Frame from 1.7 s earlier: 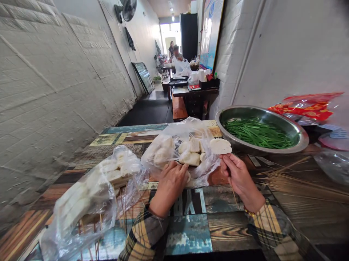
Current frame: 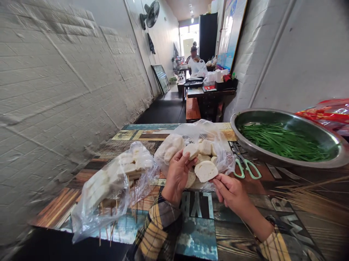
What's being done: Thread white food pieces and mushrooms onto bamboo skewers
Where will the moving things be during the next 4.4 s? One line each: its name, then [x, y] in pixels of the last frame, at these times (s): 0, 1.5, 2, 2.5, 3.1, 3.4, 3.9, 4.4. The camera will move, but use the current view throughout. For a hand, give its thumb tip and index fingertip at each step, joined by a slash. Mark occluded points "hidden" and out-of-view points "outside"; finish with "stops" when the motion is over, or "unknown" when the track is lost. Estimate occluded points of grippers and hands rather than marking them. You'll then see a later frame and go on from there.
white food slice: [191, 151] [195, 152] [199, 155] [194, 158] [190, 157] [190, 157] [192, 158] [194, 158]
left hand: [191, 152]/[189, 149] [197, 155]/[194, 150] [202, 158]/[198, 153] [198, 156]/[197, 152] [188, 153]/[192, 148] [189, 154]/[194, 148] [191, 154]/[195, 148] [192, 155]/[197, 151]
right hand: [212, 180]/[210, 187] [213, 178]/[212, 188] [213, 176]/[212, 185] [211, 180]/[209, 186] [215, 180]/[210, 179] [215, 179]/[209, 179] [212, 178]/[211, 184] [212, 178]/[214, 187]

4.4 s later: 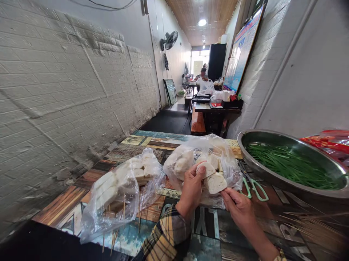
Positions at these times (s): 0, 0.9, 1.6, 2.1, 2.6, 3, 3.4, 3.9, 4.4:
white food slice: [216, 183] [235, 171] [239, 168] [223, 180] [215, 187] stops
white food slice: [206, 170] [230, 157] [234, 155] [214, 165] [205, 174] stops
bamboo skewer: [225, 194] [240, 185] [244, 182] [232, 193] [224, 197] stops
left hand: [205, 166]/[208, 163] [210, 165]/[209, 161] [222, 176]/[225, 176] [200, 162]/[198, 159] [197, 161]/[194, 158] [197, 161]/[194, 159] [197, 167]/[195, 154] [199, 163]/[199, 157] [202, 164]/[202, 159]
right hand: [222, 192]/[222, 202] [237, 178]/[233, 185] [243, 177]/[235, 181] [229, 188]/[227, 198] [222, 194]/[225, 209] [221, 194]/[224, 207] [223, 193]/[226, 207] [223, 194]/[228, 209] [223, 195]/[228, 210]

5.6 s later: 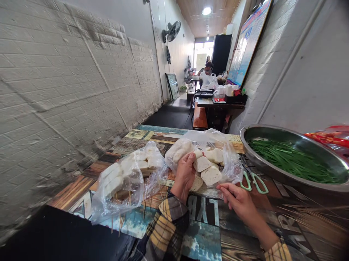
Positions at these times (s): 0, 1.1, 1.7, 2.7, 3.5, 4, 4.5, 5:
white food slice: [211, 176] [213, 178] [213, 178] [213, 179] [212, 179] [222, 178] [192, 192] [139, 206]
white food slice: [202, 165] [205, 166] [204, 167] [205, 166] [204, 167] [214, 166] [182, 172] [125, 193]
white food slice: [197, 154] [201, 155] [200, 155] [200, 157] [199, 158] [208, 155] [174, 161] [113, 184]
bamboo skewer: [219, 186] [222, 187] [221, 188] [221, 188] [220, 189] [229, 190] [201, 206] [151, 217]
clear plastic bag of finished skewers: [128, 178] [128, 178] [128, 178] [128, 178] [128, 178] [128, 178] [131, 179] [116, 191]
left hand: [197, 153]/[201, 153] [201, 155]/[205, 155] [199, 155]/[198, 152] [199, 156]/[200, 154] [199, 156]/[198, 154] [180, 185]/[179, 171] [118, 219]/[123, 213] [50, 202]/[77, 187]
right hand: [221, 187]/[216, 190] [221, 187]/[222, 197] [220, 187]/[220, 197] [220, 188]/[222, 199] [218, 189]/[218, 198] [228, 194]/[222, 190] [198, 209]/[195, 203] [141, 221]/[148, 221]

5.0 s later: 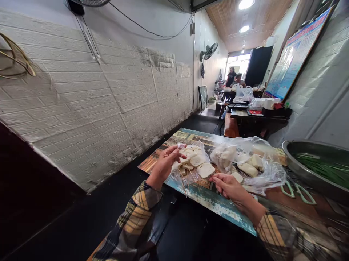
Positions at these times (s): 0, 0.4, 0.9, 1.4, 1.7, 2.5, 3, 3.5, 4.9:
white food slice: [206, 170] [190, 159] hidden hidden hidden hidden hidden hidden hidden
white food slice: [197, 161] [187, 152] hidden hidden hidden hidden hidden hidden hidden
bamboo skewer: [214, 178] [196, 166] hidden hidden hidden hidden hidden hidden hidden
clear plastic bag of finished skewers: [190, 159] [190, 156] [190, 158] [189, 158] [196, 156] stops
bamboo skewer: hidden hidden hidden hidden hidden hidden hidden [261, 167] [278, 168]
white food slice: hidden hidden hidden hidden hidden hidden hidden [253, 161] [260, 155]
left hand: [181, 149]/[184, 147] [177, 150]/[182, 147] [179, 150]/[181, 146] [188, 162]/[190, 159] [191, 157]/[188, 154] [286, 171]/[280, 173] [258, 155]/[256, 160] [261, 163]/[256, 165] [264, 154]/[260, 151]
right hand: [211, 177]/[210, 182] [187, 162]/[190, 167] unknown

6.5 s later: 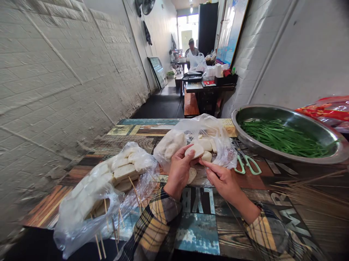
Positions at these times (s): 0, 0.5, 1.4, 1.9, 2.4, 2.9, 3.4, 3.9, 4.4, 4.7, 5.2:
bamboo skewer: [218, 191] [220, 190] [221, 189] [217, 188] [219, 189] [218, 188] [218, 186] [210, 175] [209, 174] [210, 173] [210, 165]
white food slice: [195, 152] [198, 152] [204, 157] [197, 155] [199, 155] [199, 155] [199, 155] [195, 156] [197, 156] [199, 157] [203, 156]
left hand: [196, 150]/[194, 146] [200, 152]/[198, 147] [205, 156]/[204, 150] [195, 151]/[194, 145] [196, 152]/[196, 146] [199, 152]/[199, 149] [199, 153]/[195, 143] [193, 151]/[198, 149] [195, 152]/[200, 150] [198, 153]/[204, 154] [199, 151]/[201, 153]
right hand: [206, 171]/[197, 162] [208, 169]/[199, 163] [209, 165]/[208, 171] [205, 169]/[199, 169] [207, 168]/[202, 168] [207, 168]/[202, 170] [207, 167]/[202, 170] [205, 171]/[201, 174] [205, 169]/[202, 173] [206, 168]/[202, 173] [207, 166]/[202, 168]

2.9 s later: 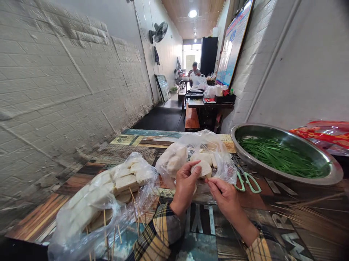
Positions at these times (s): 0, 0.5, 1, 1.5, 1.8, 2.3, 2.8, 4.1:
bamboo skewer: [220, 204] [219, 202] [211, 190] [211, 189] [212, 187] [212, 180] [217, 174] [223, 173]
white food slice: [202, 169] [202, 169] [198, 170] [199, 170] [201, 170] [205, 170] [212, 165] [215, 165]
left hand: [202, 166]/[201, 162] [202, 167]/[198, 157] [197, 164]/[201, 163] [198, 165]/[202, 164] [201, 167]/[206, 168] [202, 165]/[203, 167] [203, 168]/[204, 166] [191, 160]/[188, 155]
right hand: [209, 182]/[203, 184] [209, 182]/[204, 184] [207, 185]/[203, 188] [207, 183]/[203, 187] [208, 183]/[204, 187] [209, 180]/[204, 182] [218, 174]/[212, 176] [219, 175]/[213, 177]

